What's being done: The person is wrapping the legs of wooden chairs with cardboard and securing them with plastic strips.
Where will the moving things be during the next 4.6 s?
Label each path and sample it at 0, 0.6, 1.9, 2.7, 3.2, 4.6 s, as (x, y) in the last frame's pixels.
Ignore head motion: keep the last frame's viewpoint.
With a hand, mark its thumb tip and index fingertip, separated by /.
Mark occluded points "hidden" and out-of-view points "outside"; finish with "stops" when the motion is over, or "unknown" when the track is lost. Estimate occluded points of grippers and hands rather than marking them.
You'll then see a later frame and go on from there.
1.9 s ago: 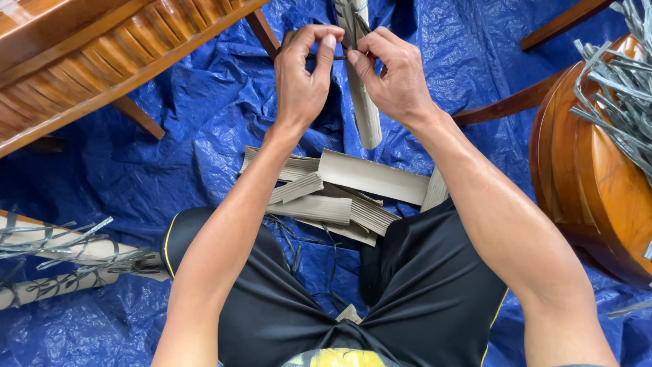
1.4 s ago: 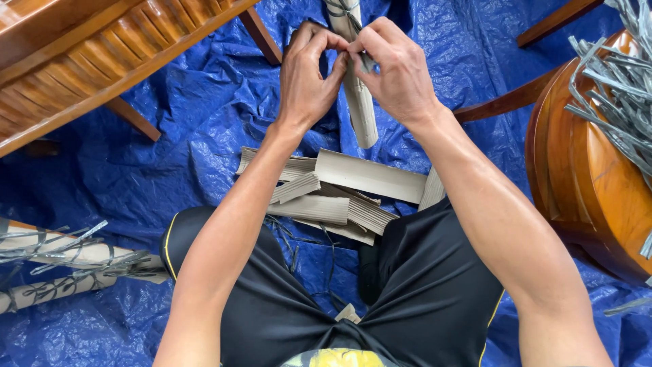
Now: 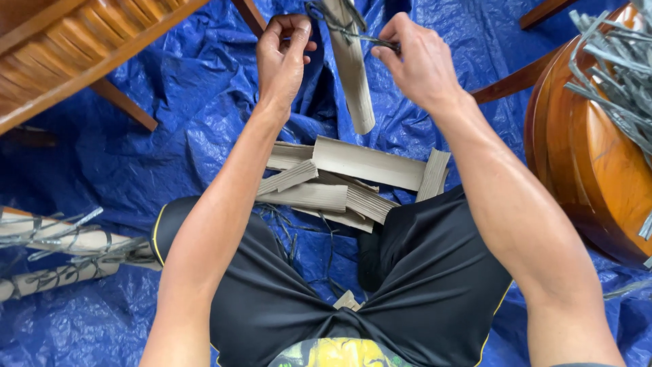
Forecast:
grey plastic tying strip: hidden hidden (305, 109) (365, 48) (361, 56) (360, 60)
left hand: (306, 24)/(309, 25) (313, 212)/(313, 213) (318, 143)/(328, 134) (320, 53)/(315, 46) (329, 51)/(329, 27) (326, 68)/(319, 74)
right hand: (374, 47)/(388, 38) (377, 104)/(392, 102) (308, 108)/(306, 121) (387, 41)/(380, 49) (361, 45)/(353, 46) (372, 81)/(380, 90)

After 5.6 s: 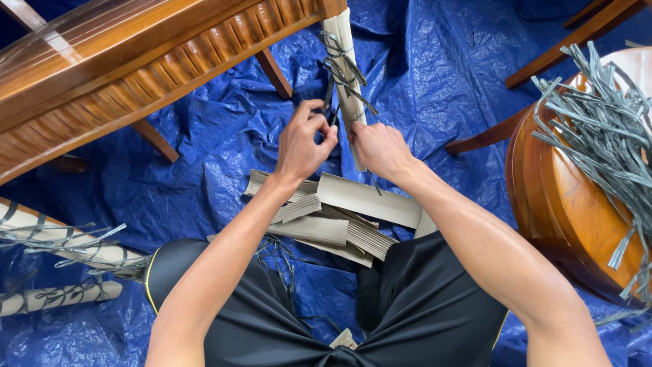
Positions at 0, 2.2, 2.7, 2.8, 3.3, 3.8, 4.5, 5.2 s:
grey plastic tying strip: (346, 127) (346, 137) (351, 140) (350, 141) (346, 126) (344, 115) (343, 107) (341, 113)
right hand: (357, 137)/(358, 138) (341, 121)/(347, 137) (345, 127)/(352, 139) (345, 129)/(352, 139) (349, 135)/(349, 128) (342, 129)/(347, 133) (354, 107)/(356, 103) (355, 114)/(345, 102)

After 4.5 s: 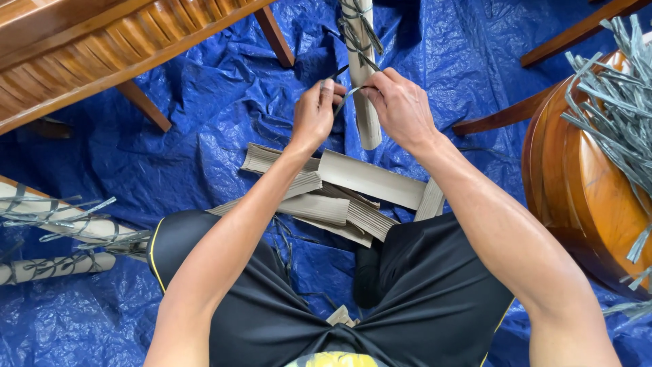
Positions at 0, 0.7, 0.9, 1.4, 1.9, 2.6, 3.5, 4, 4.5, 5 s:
grey plastic tying strip: (352, 90) (352, 96) (349, 97) (354, 95) (350, 98) (356, 87) (354, 79) (355, 74) (363, 79) (357, 66)
left hand: (333, 81)/(343, 93) (382, 116)/(372, 123) (379, 103)/(366, 116) (343, 92)/(352, 80) (350, 96)/(348, 89) (351, 85)/(348, 91) (322, 81)/(324, 83) (305, 61)/(313, 63) (348, 71)/(346, 73) (352, 72)/(351, 72)
right hand: (365, 90)/(367, 86) (365, 98)/(356, 84) (365, 105)/(354, 90) (363, 99)/(353, 92) (360, 97)/(356, 92) (367, 90)/(364, 84) (395, 76)/(390, 69) (401, 93)/(393, 85) (383, 80)/(388, 75) (368, 84)/(372, 62)

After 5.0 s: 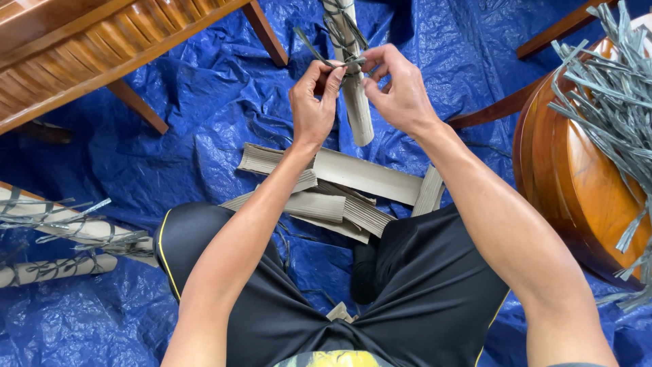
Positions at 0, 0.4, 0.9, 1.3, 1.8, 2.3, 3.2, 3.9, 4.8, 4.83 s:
grey plastic tying strip: (350, 64) (344, 62) (348, 77) (345, 77) (347, 79) (354, 79) (350, 79) (356, 99) stops
long narrow cardboard strip: (300, 181) (300, 181) (300, 181) (300, 181) (300, 181) (300, 181) (300, 181) (300, 181) (266, 203) (266, 203)
left hand: (345, 71)/(344, 71) (333, 67)/(333, 66) (351, 73)/(351, 68) (334, 64)/(340, 63) (350, 83)/(345, 76) (349, 70)/(355, 78) (326, 75)/(330, 79) (326, 136)/(326, 135) (316, 200)/(313, 194) (317, 201)/(314, 196)
right hand: (362, 82)/(365, 60) (357, 74)/(359, 69) (352, 81)/(352, 74) (353, 81)/(351, 77) (358, 75)/(360, 70) (362, 81)/(361, 77) (381, 110)/(388, 112) (386, 125)/(397, 128) (380, 134)/(391, 132) (380, 134)/(391, 132)

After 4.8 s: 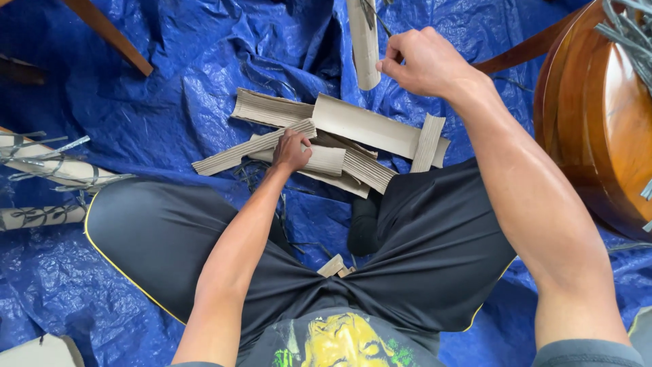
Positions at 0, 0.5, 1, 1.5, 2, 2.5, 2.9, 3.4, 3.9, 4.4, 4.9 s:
wide curved cardboard sheet: (378, 129) (378, 129) (366, 128) (267, 114) (136, 235) (14, 348) (111, 271) stops
grey plastic tying strip: hidden hidden hidden hidden hidden hidden hidden hidden hidden (289, 156) (307, 94)
long narrow cardboard strip: (255, 147) (245, 145) (246, 108) stops
tangle of plastic strip scraps: (250, 177) (250, 177) (250, 177) (250, 177) (250, 177) (250, 177) (250, 177) (146, 235) (220, 183) (310, 183) (310, 183)
left hand: (310, 151)/(307, 145) (322, 131)/(320, 125) (319, 115)/(309, 105) (228, 92)/(234, 86) unknown
right hand: (381, 65)/(394, 64) (390, 64)/(406, 64) (362, 68)/(375, 66) (288, 94)/(300, 85) (287, 133)/(294, 126) (282, 195)/(292, 190) (278, 201)/(287, 193) (240, 249)/(223, 220) (279, 194)/(272, 178) (297, 149)/(287, 145) (321, 85)/(308, 83)

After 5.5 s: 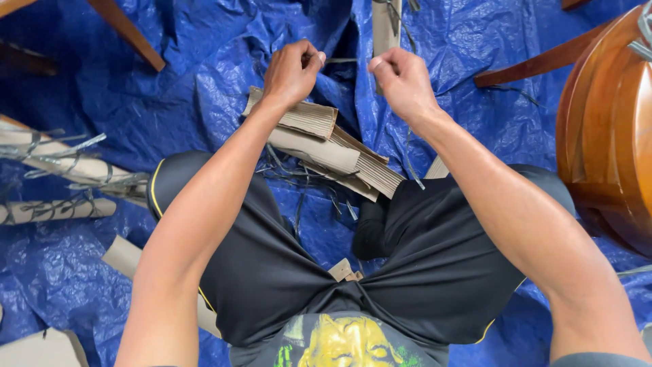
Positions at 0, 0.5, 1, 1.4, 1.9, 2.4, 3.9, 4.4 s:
grey plastic tying strip: (348, 61) (404, 55) (415, 43) (418, 43) (415, 43) (413, 43) (380, 63) (366, 64)
left hand: (323, 53)/(316, 61) (367, 36)/(378, 20) (386, 29)/(401, 24) (398, 36)/(409, 31) (391, 34)/(398, 34) (387, 26)/(390, 27) (381, 76)/(377, 72) (361, 39)/(363, 42)
right hand: (367, 67)/(367, 75) (417, 37)/(414, 43) (411, 41)/(415, 52) (413, 45)/(410, 48) (407, 31)/(407, 46) (410, 40)/(406, 50) (383, 58)/(386, 41) (374, 63)/(373, 60)

